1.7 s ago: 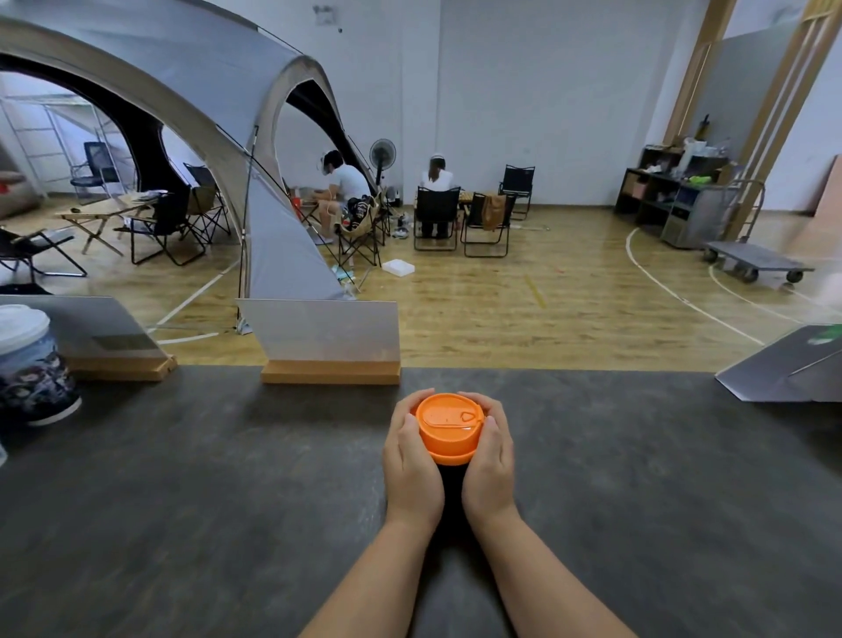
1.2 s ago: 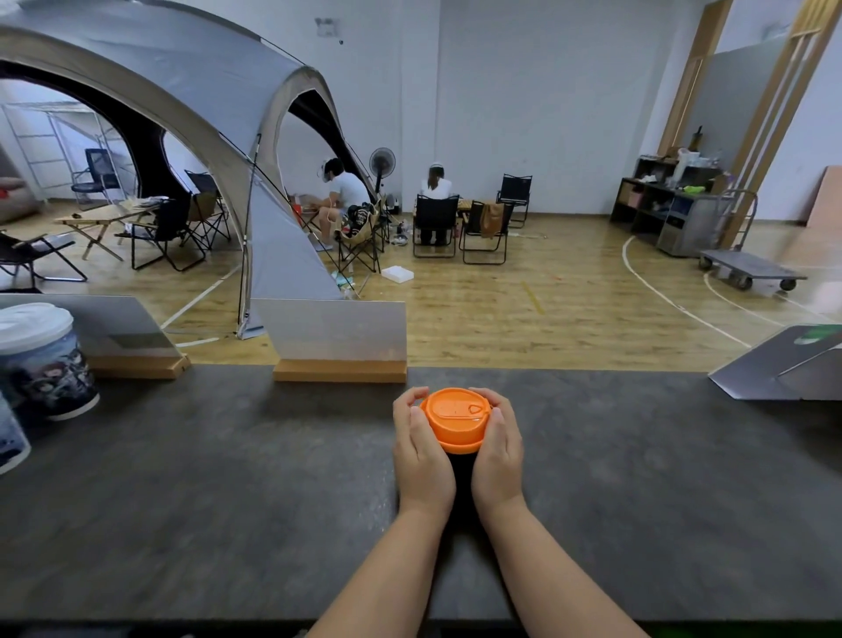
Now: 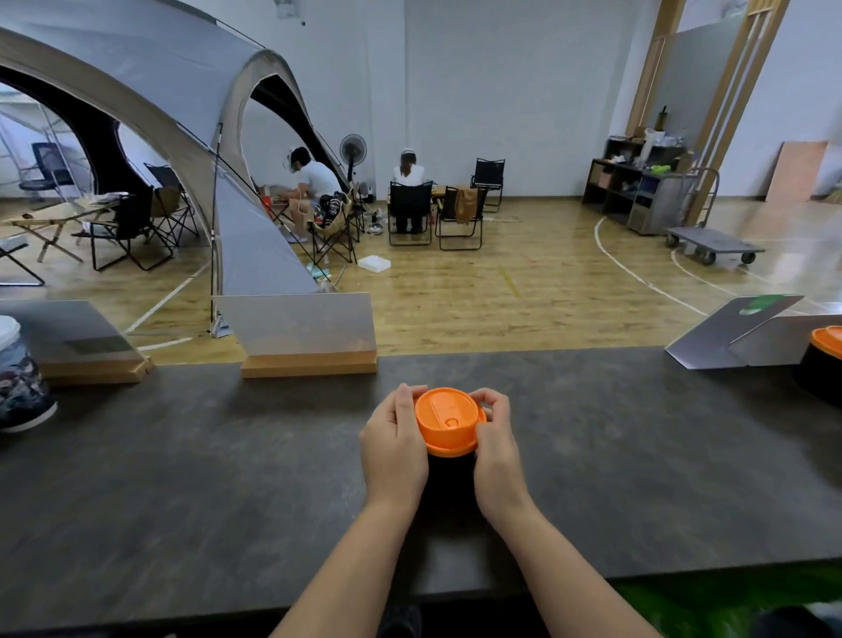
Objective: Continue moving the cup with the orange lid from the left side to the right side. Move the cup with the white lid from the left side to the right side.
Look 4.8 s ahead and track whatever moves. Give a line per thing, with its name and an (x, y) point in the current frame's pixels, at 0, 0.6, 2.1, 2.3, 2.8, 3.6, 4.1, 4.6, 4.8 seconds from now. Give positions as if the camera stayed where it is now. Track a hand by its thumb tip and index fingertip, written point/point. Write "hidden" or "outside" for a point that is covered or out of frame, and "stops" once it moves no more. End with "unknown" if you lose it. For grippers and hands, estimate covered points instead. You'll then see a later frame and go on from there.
black cup with orange lid: (449, 433) (441, 428) (574, 410) (644, 410) (730, 389) (735, 371) (759, 368) stops
left hand: (399, 385)/(428, 387) (401, 397)/(429, 385) (616, 451)/(586, 369) (701, 446)/(659, 365) (808, 407)/(757, 352) (802, 388)/(742, 354) (575, 355)/(571, 354) (20, 417)/(31, 403) outside
right hand: (475, 421)/(466, 397) (470, 415)/(454, 387) (655, 400)/(630, 394) (739, 407)/(712, 393) (830, 384)/(815, 373) (837, 386)/(823, 370) (668, 389)/(644, 372) (205, 399)/(175, 399) (22, 409)/outside

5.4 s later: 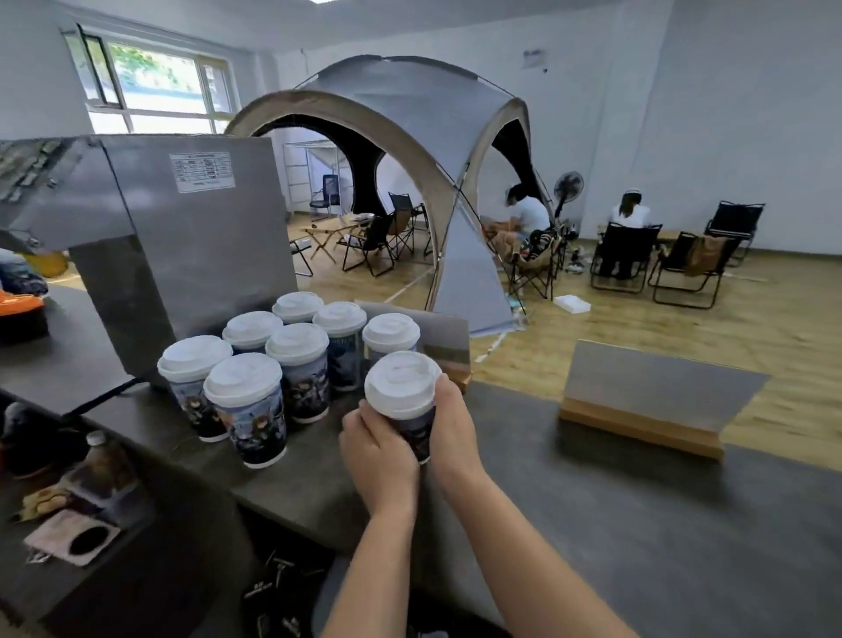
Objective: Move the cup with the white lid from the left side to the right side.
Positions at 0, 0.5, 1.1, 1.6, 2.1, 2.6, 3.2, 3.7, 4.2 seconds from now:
printed cup with white lid: (405, 403) (745, 489) (791, 516) (792, 524) (785, 510) (803, 514) stops
left hand: (356, 400)/(372, 405) (746, 429)/(761, 409) (816, 472)/outside (808, 472)/outside (819, 474)/outside (840, 483)/outside (822, 482)/outside (824, 483)/outside (833, 465)/outside
right hand: (428, 378)/(410, 376) outside/(808, 434) outside outside outside outside outside outside outside

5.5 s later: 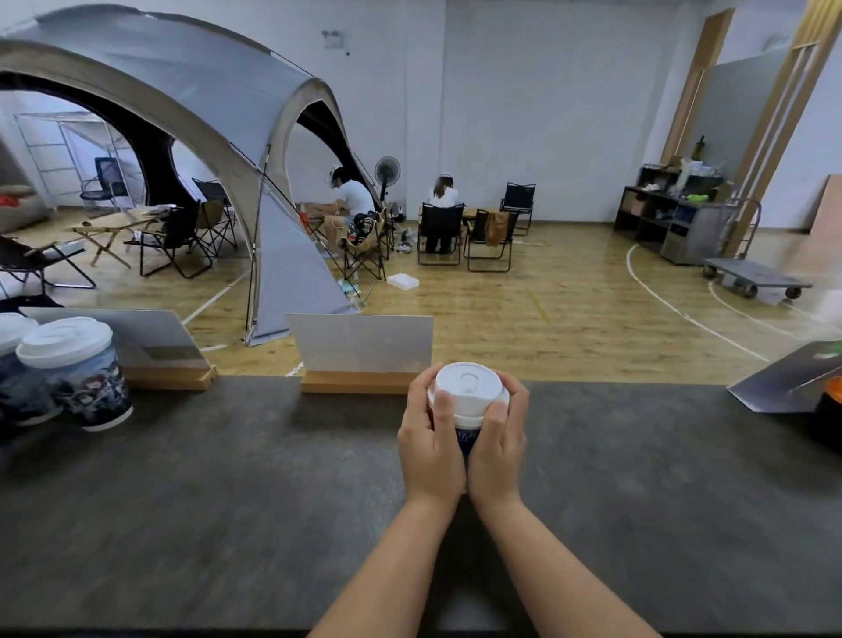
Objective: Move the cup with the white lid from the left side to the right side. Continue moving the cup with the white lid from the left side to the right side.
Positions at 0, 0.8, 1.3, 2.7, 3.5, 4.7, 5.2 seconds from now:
printed cup with white lid: (466, 416) (466, 414) (470, 427) outside outside hidden hidden
left hand: (441, 386)/(449, 366) (447, 395)/(444, 373) (468, 453)/(456, 381) outside outside (153, 447)/(163, 430) (18, 369)/(47, 383)
right hand: (500, 398)/(488, 375) (491, 399)/(492, 378) (531, 389)/(508, 390) outside outside (316, 390)/(304, 382) (121, 356)/(122, 356)

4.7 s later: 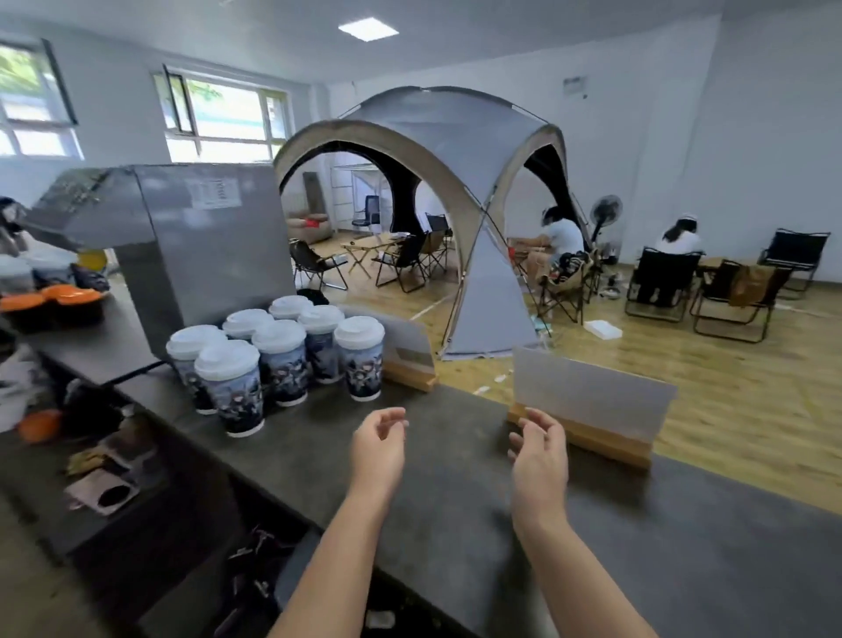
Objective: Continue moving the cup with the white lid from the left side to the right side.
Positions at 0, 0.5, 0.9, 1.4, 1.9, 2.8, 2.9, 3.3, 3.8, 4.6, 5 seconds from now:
printed cup with white lid: (360, 357) (357, 353) (398, 379) (628, 473) (687, 506) (685, 504) (684, 506) (683, 515) (684, 507) (691, 529) (686, 514)
left hand: (398, 426)/(408, 416) (329, 344)/(336, 357) (367, 359)/(378, 376) (582, 438)/(610, 443) (651, 436)/(672, 419) (645, 449)/(674, 435) (640, 451)/(665, 440) (643, 450)/(677, 437) (637, 454)/(668, 445) (658, 463)/(675, 461) (634, 468)/(663, 449)
right hand: (530, 423)/(521, 412) (383, 350)/(381, 350) (422, 364)/(407, 361) (675, 446)/(656, 423) (742, 480)/(721, 442) (731, 474)/(705, 453) (734, 477)/(728, 457) (738, 484)/(705, 455) (734, 489)/(698, 461) (738, 497)/(703, 465) (732, 492)/(694, 463)

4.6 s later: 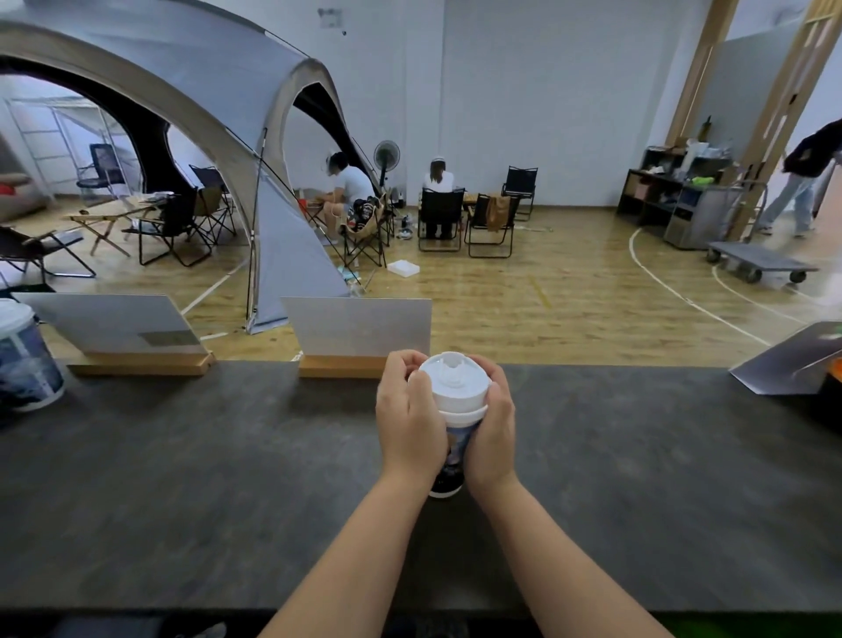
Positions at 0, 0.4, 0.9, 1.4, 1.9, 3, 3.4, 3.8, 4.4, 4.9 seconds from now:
printed cup with white lid: (451, 418) (448, 409) (445, 416) (449, 405) (448, 398) (442, 400) (440, 406) (459, 406) (633, 410) outside
left hand: (421, 373)/(435, 366) (406, 384)/(428, 358) (409, 364)/(428, 366) (434, 370)/(445, 347) (428, 364)/(443, 344) (427, 358)/(438, 331) (394, 382)/(428, 373) (414, 395)/(438, 385) (639, 434)/(602, 387) outside
right hand: (479, 379)/(456, 361) (476, 376)/(450, 362) (484, 375)/(461, 361) (474, 370)/(461, 351) (476, 368)/(459, 350) (461, 364)/(456, 346) (446, 388)/(470, 362) (438, 440)/(473, 397) (644, 439)/(653, 406) outside

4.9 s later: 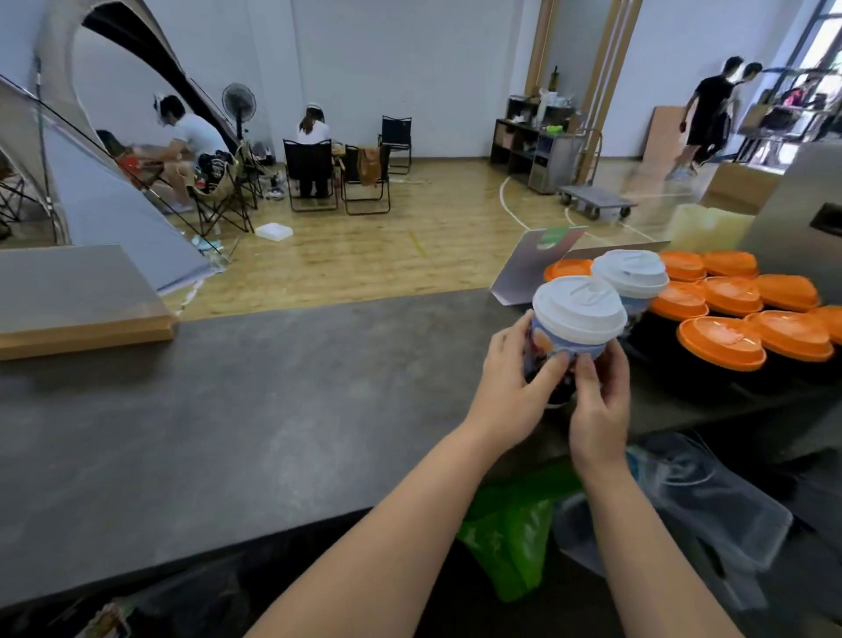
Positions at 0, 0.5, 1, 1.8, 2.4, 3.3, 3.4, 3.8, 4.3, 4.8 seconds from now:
printed cup with white lid: (572, 337) (667, 339) (676, 341) hidden hidden hidden hidden hidden hidden hidden
printed cup with white lid: hidden hidden hidden hidden outside outside outside outside (63, 359) (30, 352)
left hand: (562, 356)/(534, 308) (652, 369)/(622, 324) (638, 365)/(631, 328) (185, 333)/(216, 306) outside outside outside outside outside/(10, 346) outside/(25, 282)
right hand: (580, 357)/(594, 331) (678, 355)/(705, 336) (680, 358)/(713, 340) (368, 341)/(362, 311) outside outside outside (36, 332)/(26, 330) (111, 328)/(120, 313) (41, 294)/(47, 287)

